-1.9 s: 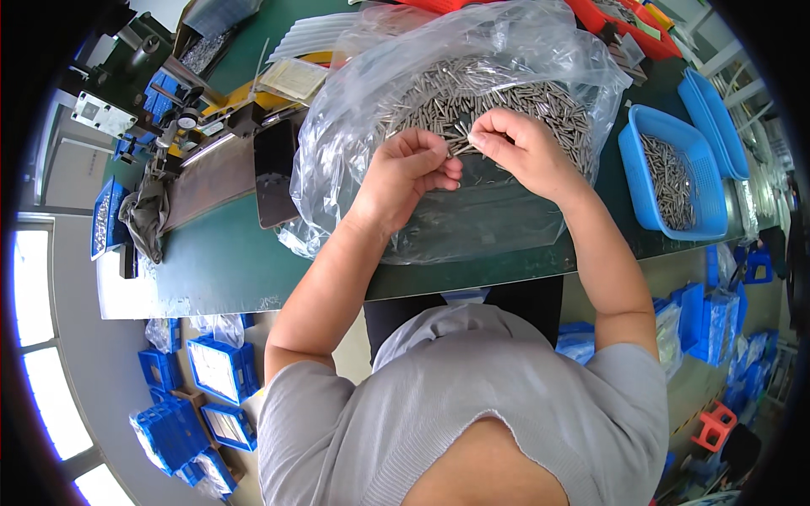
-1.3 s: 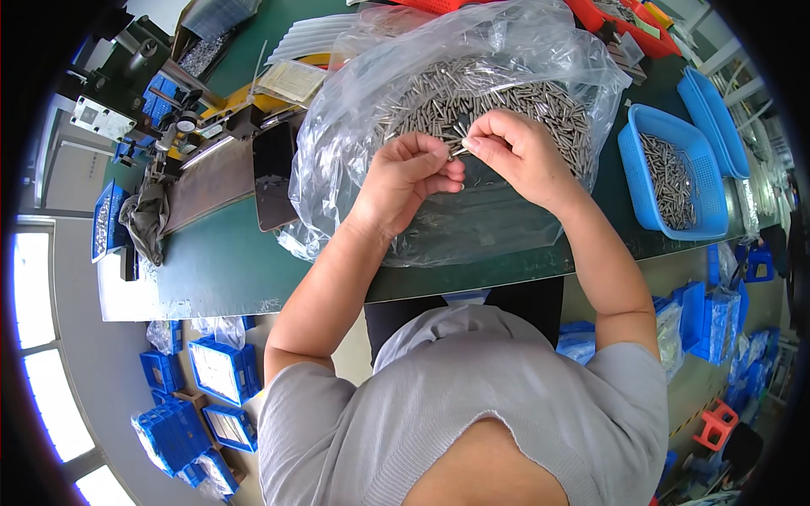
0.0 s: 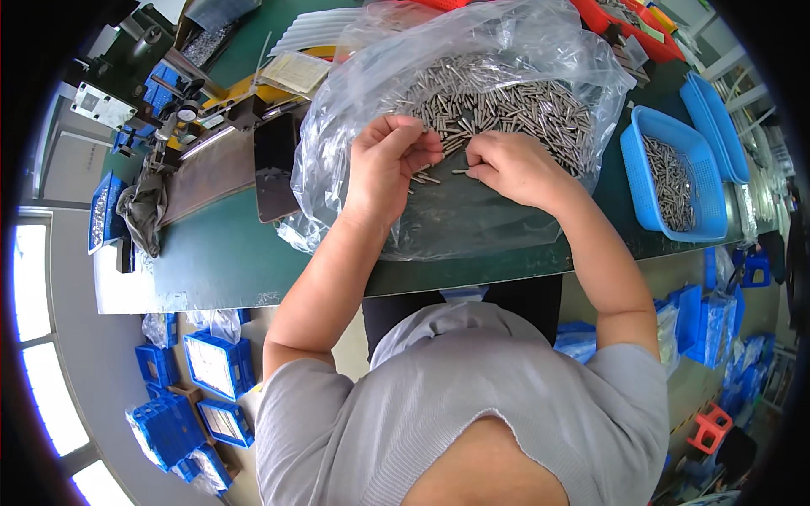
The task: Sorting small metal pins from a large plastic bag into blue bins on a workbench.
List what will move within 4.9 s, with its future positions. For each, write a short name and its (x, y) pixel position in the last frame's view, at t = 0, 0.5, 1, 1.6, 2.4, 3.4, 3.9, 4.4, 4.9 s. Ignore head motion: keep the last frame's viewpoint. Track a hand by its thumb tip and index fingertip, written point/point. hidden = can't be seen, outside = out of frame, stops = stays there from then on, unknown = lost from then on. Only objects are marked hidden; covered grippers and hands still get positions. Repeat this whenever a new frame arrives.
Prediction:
small metal pin: (461, 171) (462, 143) (460, 141) (468, 132) hidden hidden hidden hidden hidden
small metal pin: hidden hidden hidden hidden (474, 137) (459, 140) (505, 106) hidden hidden
left hand: (411, 125)/(417, 124) (442, 145)/(450, 147) (440, 141)/(449, 143) (437, 139)/(444, 142) (437, 140)/(444, 142) (440, 142)/(448, 146) (438, 141)/(443, 143) (434, 129)/(439, 131) (428, 132)/(431, 132)
right hand: (474, 171)/(480, 162) (477, 131)/(470, 133) (476, 132)/(470, 133) (486, 121)/(478, 123) (483, 122)/(477, 127) (474, 135)/(475, 134) (528, 102)/(527, 102) (629, 120)/(630, 107) (487, 161)/(489, 154)

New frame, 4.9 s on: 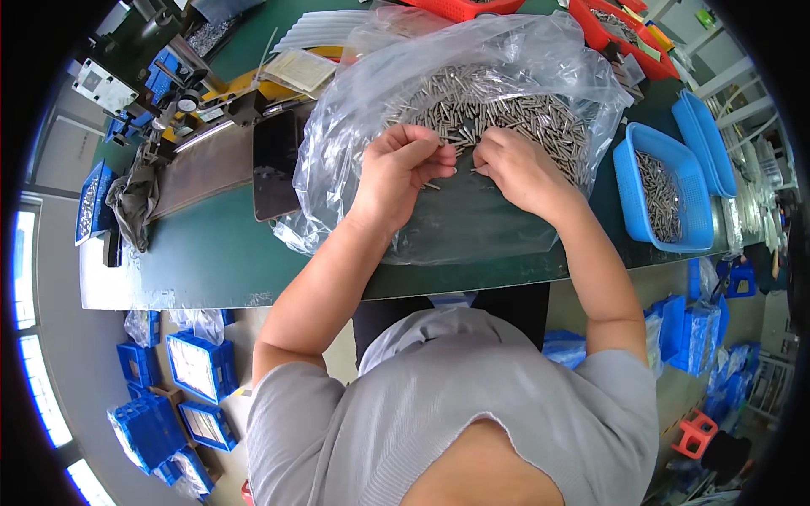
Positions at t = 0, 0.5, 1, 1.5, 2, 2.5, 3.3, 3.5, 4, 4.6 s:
small metal pin: hidden (476, 171) (474, 168) (469, 162) (466, 158) hidden hidden hidden hidden hidden
left hand: (431, 138)/(434, 138) (436, 141)/(439, 143) (440, 144)/(443, 146) (454, 156)/(457, 160) (451, 154)/(457, 157) (435, 142)/(440, 146) (438, 144)/(442, 145) (446, 152)/(452, 154) (448, 150)/(453, 153) (430, 138)/(435, 141)
right hand: (484, 169)/(487, 162) (487, 170)/(490, 160) (486, 168)/(488, 160) (486, 160)/(485, 155) (479, 150)/(479, 153) (498, 169)/(492, 151) (480, 161)/(482, 156) (486, 143)/(480, 143) (470, 149)/(467, 149) (475, 173)/(481, 162)

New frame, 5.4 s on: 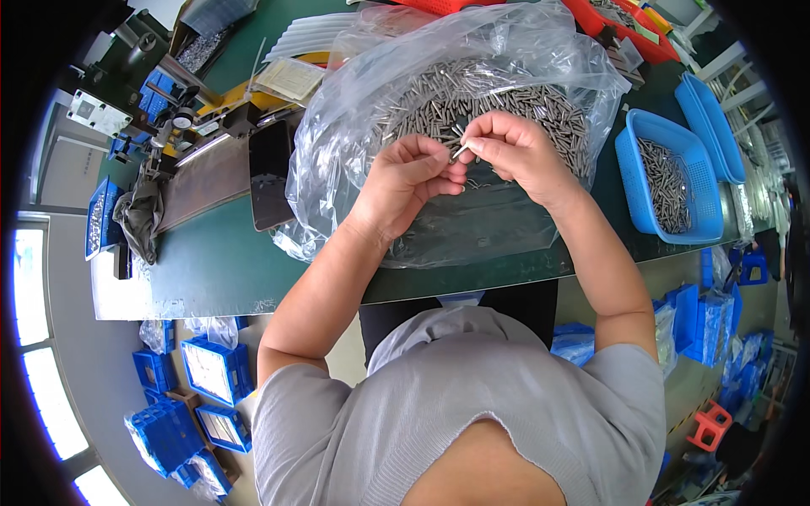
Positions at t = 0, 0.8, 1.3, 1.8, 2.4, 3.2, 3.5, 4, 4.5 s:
right hand: (475, 142)/(467, 144) (486, 163)/(483, 150) (481, 128)/(477, 130) (468, 141)/(472, 144) (471, 129)/(468, 137) (472, 164)/(478, 158) (471, 162)/(474, 159) (474, 135)/(464, 139) (462, 146)/(455, 148)

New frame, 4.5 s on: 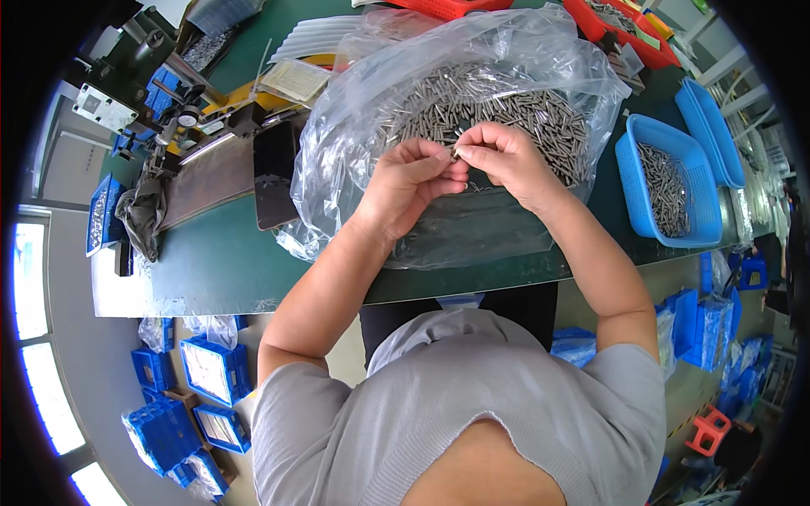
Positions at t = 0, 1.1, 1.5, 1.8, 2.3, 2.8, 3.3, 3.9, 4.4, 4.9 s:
left hand: (440, 154)/(448, 155) (442, 154)/(449, 157) (442, 156)/(450, 157) (443, 153)/(449, 156) (440, 151)/(443, 152) (434, 147)/(441, 149) (423, 141)/(430, 142) (447, 155)/(451, 159) (448, 155)/(453, 160) (427, 139)/(432, 143)
right hand: (464, 149)/(458, 151) (478, 134)/(472, 137) (472, 140)/(465, 143) (468, 156)/(464, 154) (678, 140)/(678, 139) (530, 179)/(529, 164) (479, 172)/(479, 162) (478, 156)/(473, 153) (466, 150)/(471, 157) (518, 103)/(507, 105)

